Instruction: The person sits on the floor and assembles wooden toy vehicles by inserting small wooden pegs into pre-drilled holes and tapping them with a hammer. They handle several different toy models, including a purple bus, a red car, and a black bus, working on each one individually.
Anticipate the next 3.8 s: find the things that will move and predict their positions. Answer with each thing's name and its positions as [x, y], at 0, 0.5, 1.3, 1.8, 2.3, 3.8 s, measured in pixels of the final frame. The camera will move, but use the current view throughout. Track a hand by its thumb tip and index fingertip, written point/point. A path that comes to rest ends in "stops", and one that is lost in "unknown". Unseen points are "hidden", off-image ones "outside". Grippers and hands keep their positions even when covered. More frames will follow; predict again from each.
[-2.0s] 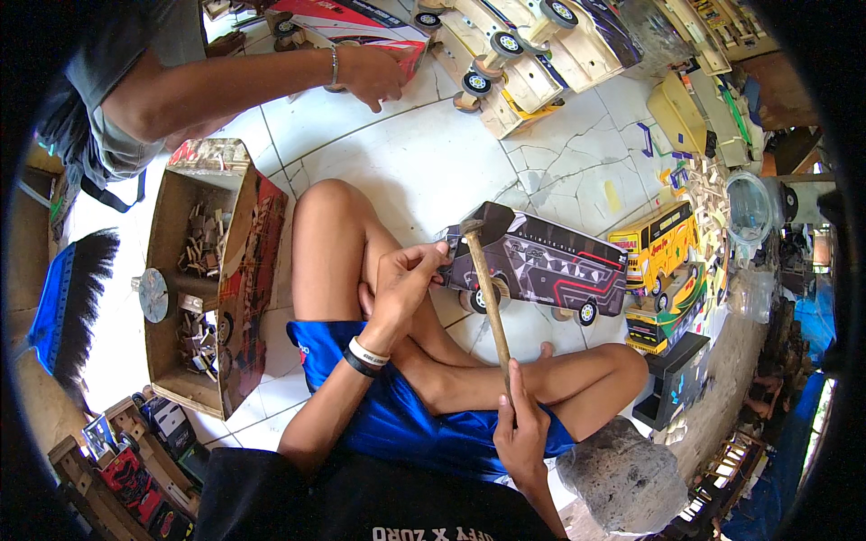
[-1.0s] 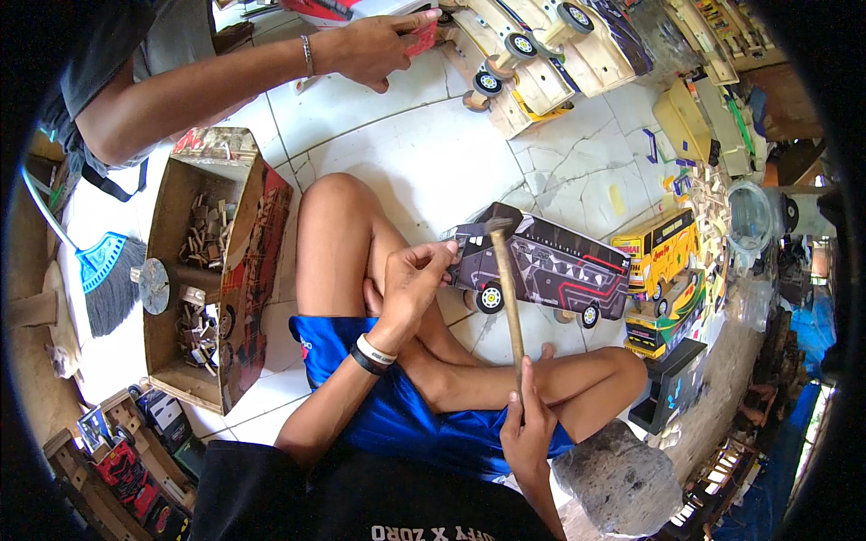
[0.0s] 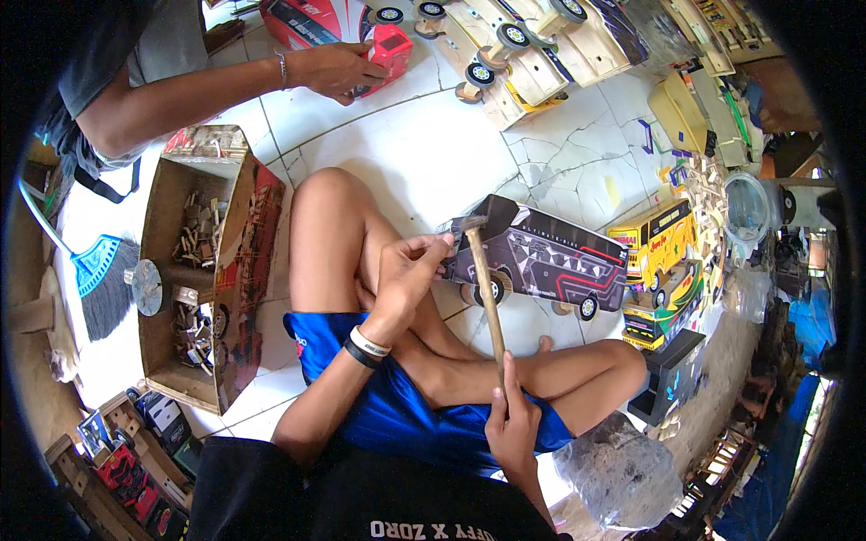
wooden-handled hammer: [490, 304] [504, 300] [506, 302] [485, 307] [476, 304] [456, 430]
dark purple toy bus with red stripes: [536, 258] [536, 258] [536, 258] [536, 258] [536, 258] [540, 233]
left hand: [450, 238]/[454, 250] [450, 239]/[454, 251] [451, 238]/[455, 251] [446, 242]/[445, 248] [441, 238]/[437, 241] [541, 236]/[560, 221]
right hand: [499, 392]/[511, 356] [500, 390]/[514, 355] [502, 396]/[514, 361] [490, 394]/[502, 353] [480, 392]/[496, 352] [470, 481]/[480, 467]

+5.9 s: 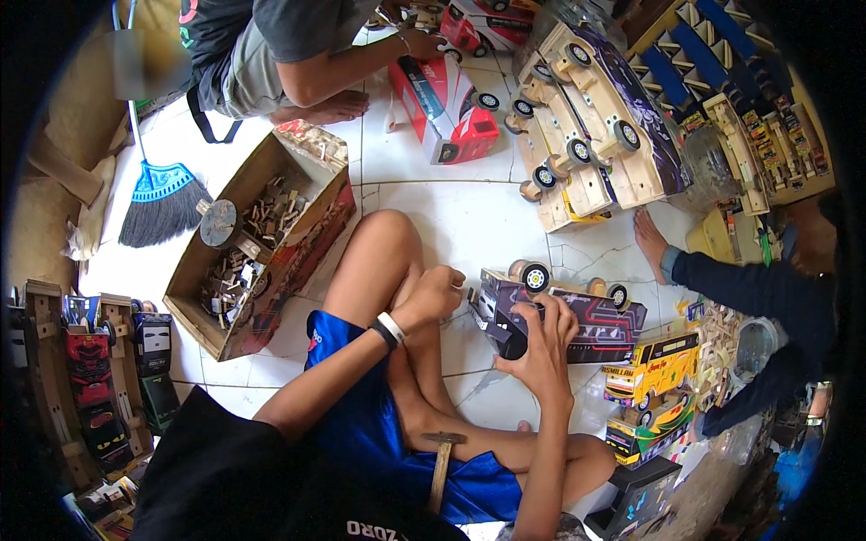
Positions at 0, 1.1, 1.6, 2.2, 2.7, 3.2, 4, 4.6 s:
small wooden peg piece: hidden hidden hidden hidden hidden [219, 299] [464, 334] [482, 291]
left hand: [462, 289]/[462, 280] [466, 289]/[463, 286] [416, 288]/[424, 277] [212, 252]/[214, 272] [233, 294]/[230, 289] [221, 300]/[216, 297] [461, 331]/[470, 323] [479, 292]/[486, 283]
right hand: [503, 360]/[517, 309] [504, 355]/[510, 305] [506, 347]/[509, 299] [545, 400]/[558, 370] [531, 400]/[535, 380] [510, 395]/[512, 377] [474, 351]/[475, 342] [498, 397]/[503, 382]

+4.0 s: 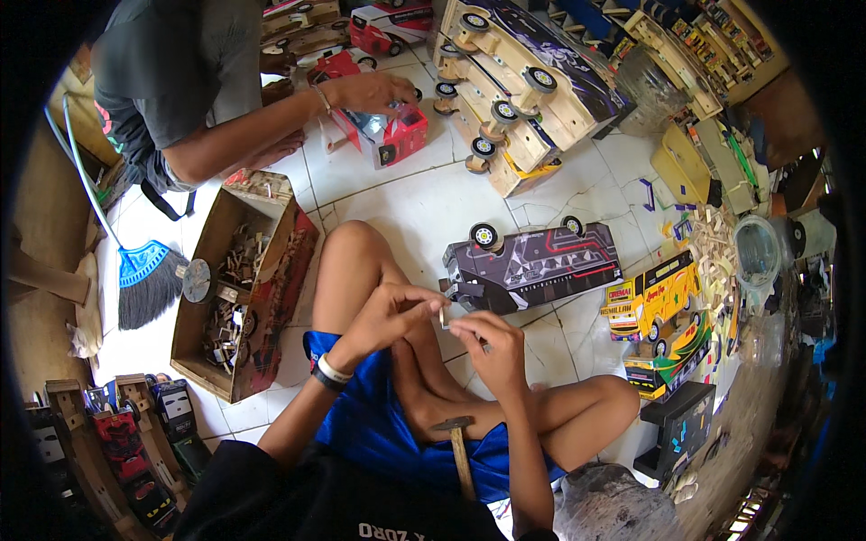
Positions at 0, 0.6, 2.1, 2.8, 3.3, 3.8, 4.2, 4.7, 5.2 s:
wooden-handled hammer: [463, 464] [463, 464] [508, 435] [498, 349] [496, 353] [499, 347] [500, 339] [487, 338] [486, 339]
small wooden peg piece: [444, 316] [453, 272] [460, 275] stops
left hand: [439, 314]/[447, 304] [450, 273]/[456, 263] [459, 278]/[461, 269] [462, 278]/[460, 270] [459, 280]/[460, 271] [458, 280]/[459, 270] [457, 280]/[461, 267] [459, 278]/[466, 269] [463, 278]/[466, 273]
right hand: [458, 329]/[456, 321] [497, 367]/[497, 351] [499, 472]/[510, 449] [502, 390]/[517, 351] [497, 396]/[506, 359] [497, 391]/[510, 356] [497, 386]/[510, 347] [492, 388]/[500, 347] [486, 386]/[499, 344]

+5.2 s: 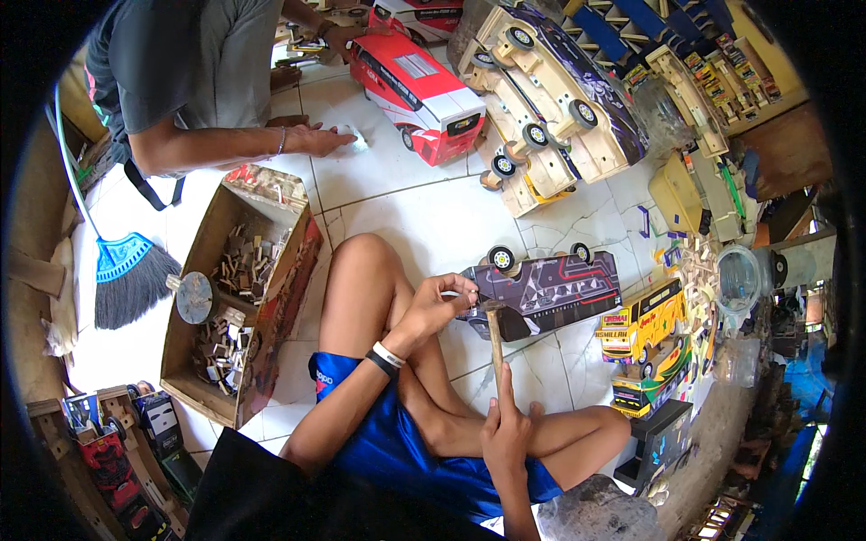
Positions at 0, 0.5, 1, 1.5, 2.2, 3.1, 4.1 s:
wooden-handled hammer: [498, 362] [498, 360] [501, 360] [503, 377] [452, 494] [455, 525] hidden
dark purple toy bus with red stripes: [543, 295] [543, 295] [543, 295] [543, 295] [553, 296] [532, 317] [524, 319]
left hand: [475, 299]/[476, 293] [471, 299]/[472, 291] [471, 296]/[474, 289] [467, 290]/[473, 286] [544, 290]/[535, 262] [485, 319]/[499, 313] [514, 323]/[539, 310]
right hand: [491, 406]/[508, 367] [489, 405]/[506, 365] [496, 406]/[511, 369] [492, 418]/[513, 381] [451, 529]/[463, 505] [522, 517]/[529, 506] [569, 517]/[573, 512]

